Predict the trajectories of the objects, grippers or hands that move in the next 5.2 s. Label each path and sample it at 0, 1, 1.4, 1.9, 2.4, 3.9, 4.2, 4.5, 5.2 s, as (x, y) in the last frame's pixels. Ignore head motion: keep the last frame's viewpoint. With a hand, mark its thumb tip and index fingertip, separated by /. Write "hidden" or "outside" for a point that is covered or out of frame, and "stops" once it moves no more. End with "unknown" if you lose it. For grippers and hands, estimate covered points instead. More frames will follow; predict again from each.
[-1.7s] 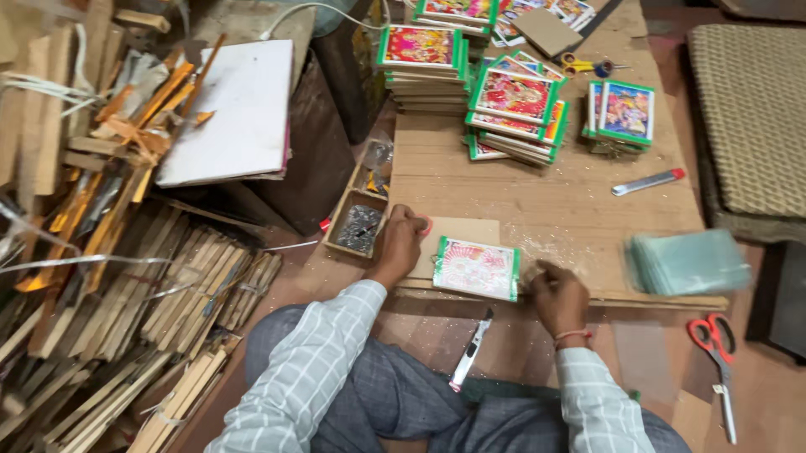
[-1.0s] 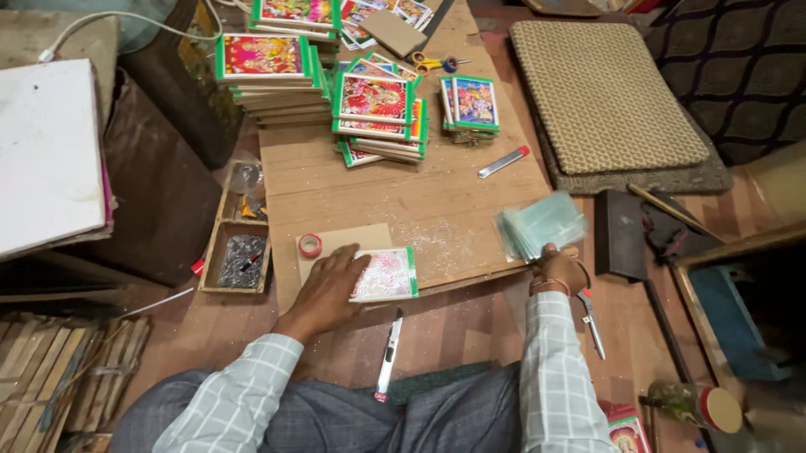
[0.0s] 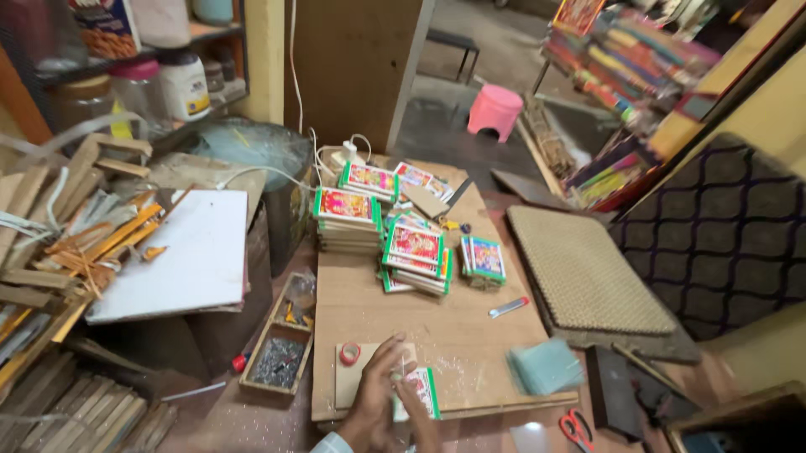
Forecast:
left hand: (395, 348)/(403, 335) (371, 387)/(409, 372) (356, 358)/(389, 356) (349, 358)/(374, 353) (342, 358)/(377, 353) (377, 337)/(397, 334) (386, 373)/(414, 361) (363, 380)/(390, 369) (351, 372)/(382, 365)
right hand: (396, 411)/(408, 390) (388, 382)/(412, 339) (354, 401)/(382, 361) (357, 420)/(379, 378) (356, 413)/(375, 371) (386, 375)/(414, 339) (382, 381)/(418, 343) outside/(381, 405) outside/(374, 404)

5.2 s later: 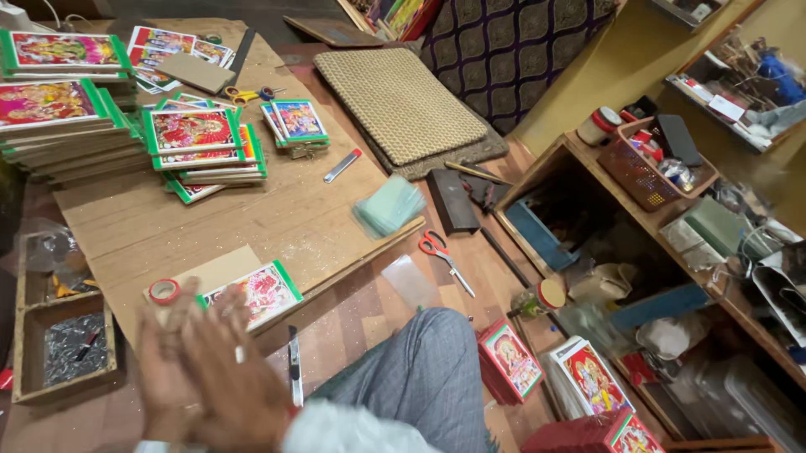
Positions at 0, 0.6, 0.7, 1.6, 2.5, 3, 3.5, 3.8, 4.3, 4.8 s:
red tape roll: (164, 291) (164, 291) (164, 291) (164, 291) (164, 291) (164, 291) (167, 291) (247, 309) (274, 342) (271, 347)
clear plastic sheet: hidden (253, 341) (264, 323) (254, 301) (253, 300) (250, 298) (250, 298) hidden hidden hidden
left hand: (147, 315)/(194, 286) (187, 314)/(203, 299) (219, 323)/(194, 305) (233, 340)/(220, 321) (222, 343)/(226, 341) (221, 346)/(223, 334) (170, 307)/(170, 287) (244, 325)/(237, 319) (272, 358)/(268, 348) (283, 354)/(271, 361)
right hand: (203, 387)/(203, 329) (288, 347)/(280, 335) (302, 315)/(300, 299) (299, 307)/(286, 288) (293, 307)/(287, 290) (294, 302)/(285, 286) (314, 278)/(318, 261) (314, 303)/(304, 293) (291, 341)/(282, 331) (287, 340)/(284, 341)

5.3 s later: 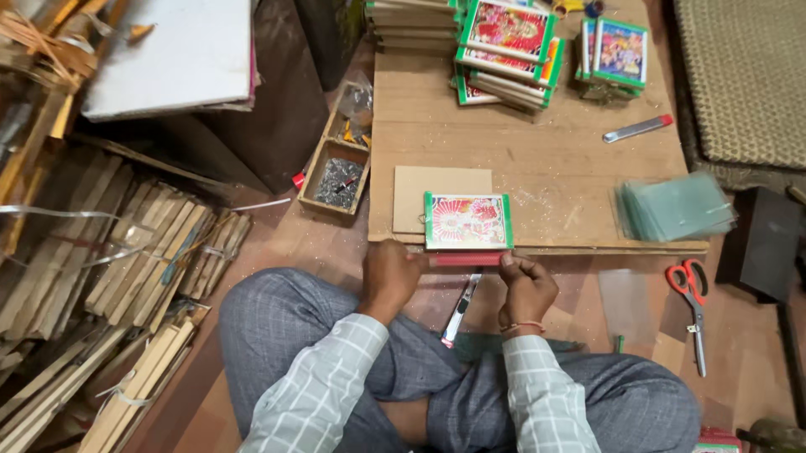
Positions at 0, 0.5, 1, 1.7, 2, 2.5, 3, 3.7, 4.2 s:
left hand: (434, 259)/(412, 262) (431, 250)/(422, 247) (431, 248)/(423, 249) (433, 253)/(427, 254) (432, 250)/(427, 254) (433, 252)/(429, 256) (435, 262)/(431, 264) (441, 260)/(438, 259) (443, 261)/(441, 260)
right hand: (507, 257)/(510, 258) (512, 251)/(515, 253) (513, 249)/(516, 253) (514, 248)/(517, 253) (514, 247)/(516, 253) (513, 249)/(518, 256) (520, 254)/(524, 257) (496, 255)/(513, 256) (481, 258)/(520, 257)

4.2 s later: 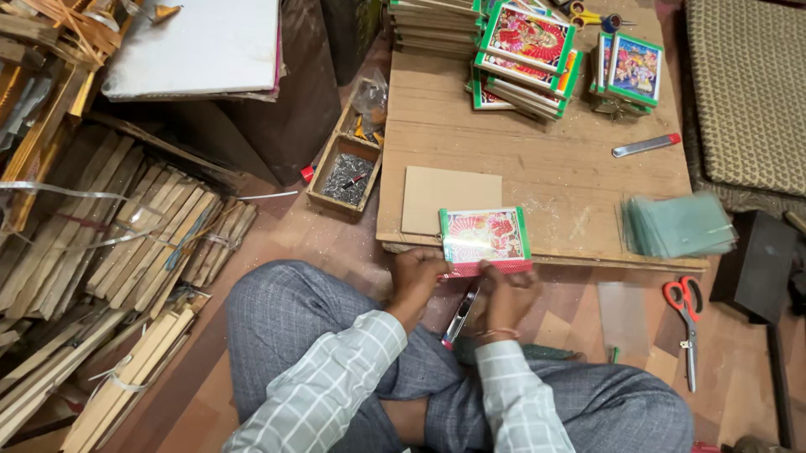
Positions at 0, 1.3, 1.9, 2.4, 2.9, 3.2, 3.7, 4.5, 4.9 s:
green-edged deity picture frame: (485, 238) (495, 221) (458, 212) (465, 212) (468, 209) (466, 208) (443, 204) (471, 213) (470, 214)
red tape roll: hidden (478, 286) (500, 258) (519, 235) (516, 231) (518, 227) (523, 221) (517, 226) (514, 228)
left hand: (449, 264)/(447, 263) (463, 257)/(447, 243) (452, 188)/(446, 184) (446, 184)/(442, 188) (447, 179)/(443, 184) (447, 176)/(443, 182) (447, 176)/(441, 181) (432, 205)/(454, 193) (499, 222)/(507, 218)
right hand: (487, 264)/(525, 264) (501, 254)/(497, 243) (490, 217)/(490, 213) (505, 210)/(507, 216) (509, 202)/(506, 210) (498, 208)/(512, 188) (460, 207)/(456, 189) (501, 209)/(514, 188) (533, 220)/(522, 219)

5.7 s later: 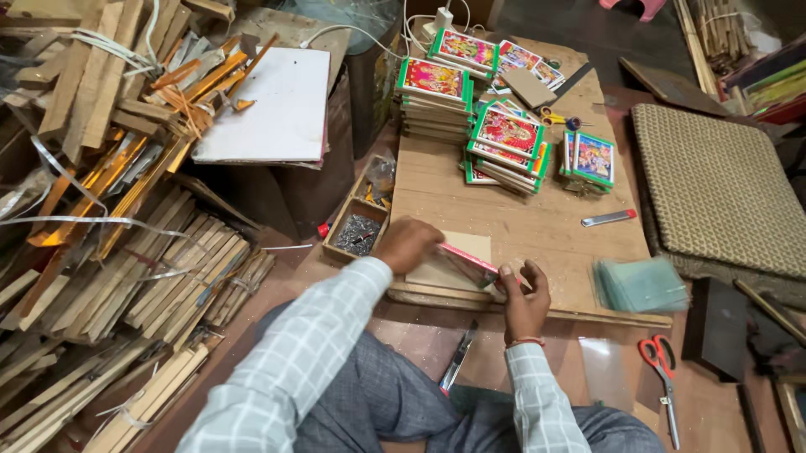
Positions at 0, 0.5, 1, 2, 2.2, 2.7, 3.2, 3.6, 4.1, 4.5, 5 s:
green-edged deity picture frame: (471, 268) (460, 263) (472, 284) (473, 282) (473, 284) (479, 289) (469, 285) stops
red tape roll: (510, 290) (496, 311) (482, 333) (478, 334) (480, 337) (477, 341) hidden hidden hidden hidden hidden
left hand: (437, 250)/(440, 244) (433, 226)/(438, 216) (466, 366)/(468, 339) (467, 317)/(459, 317) (479, 361)/(473, 338) (483, 351)/(478, 338) (435, 328)/(415, 323) (437, 322)/(433, 314) (439, 316)/(435, 316) stops
right hand: (505, 270)/(527, 262) (488, 271)/(491, 268) (496, 308)/(489, 306) (486, 300)/(481, 297) (483, 298)/(477, 298) (484, 305)/(486, 313) (477, 302)/(477, 304) (494, 309)/(491, 306) (489, 329)/(495, 319) (495, 327)/(497, 322) (495, 324)/(497, 314)

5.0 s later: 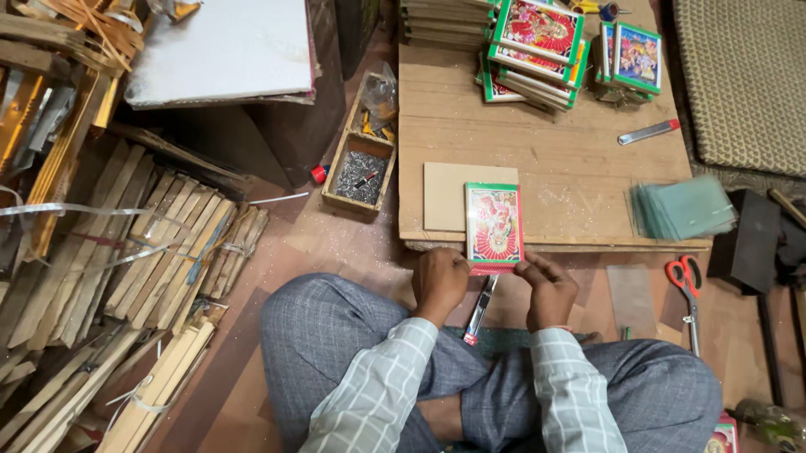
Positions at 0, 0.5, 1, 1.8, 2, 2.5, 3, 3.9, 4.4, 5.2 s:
green-edged deity picture frame: (494, 226) (494, 226) (497, 226) (515, 254) (517, 257) (497, 256) (508, 296) (520, 283) (534, 273) (534, 278)
red tape roll: hidden hidden hidden (484, 314) (490, 315) hidden hidden hidden (479, 229) (487, 230)
left hand: (466, 259)/(464, 263) (469, 262)/(466, 268) (465, 247)/(459, 241) (482, 233)/(466, 215) (485, 237)/(470, 220) (483, 227)/(488, 230) (523, 263)/(515, 245) (470, 229)/(450, 209) (499, 255)/(496, 246) (498, 257)/(499, 250)
right hand: (526, 267)/(528, 255) (489, 264)/(515, 253) (498, 267)/(500, 260) (517, 299)/(524, 279) (520, 303)/(528, 281) (481, 300)/(490, 281) (554, 255)/(545, 246) (565, 266)/(559, 261) (599, 276)/(578, 257) (602, 282)/(583, 263)

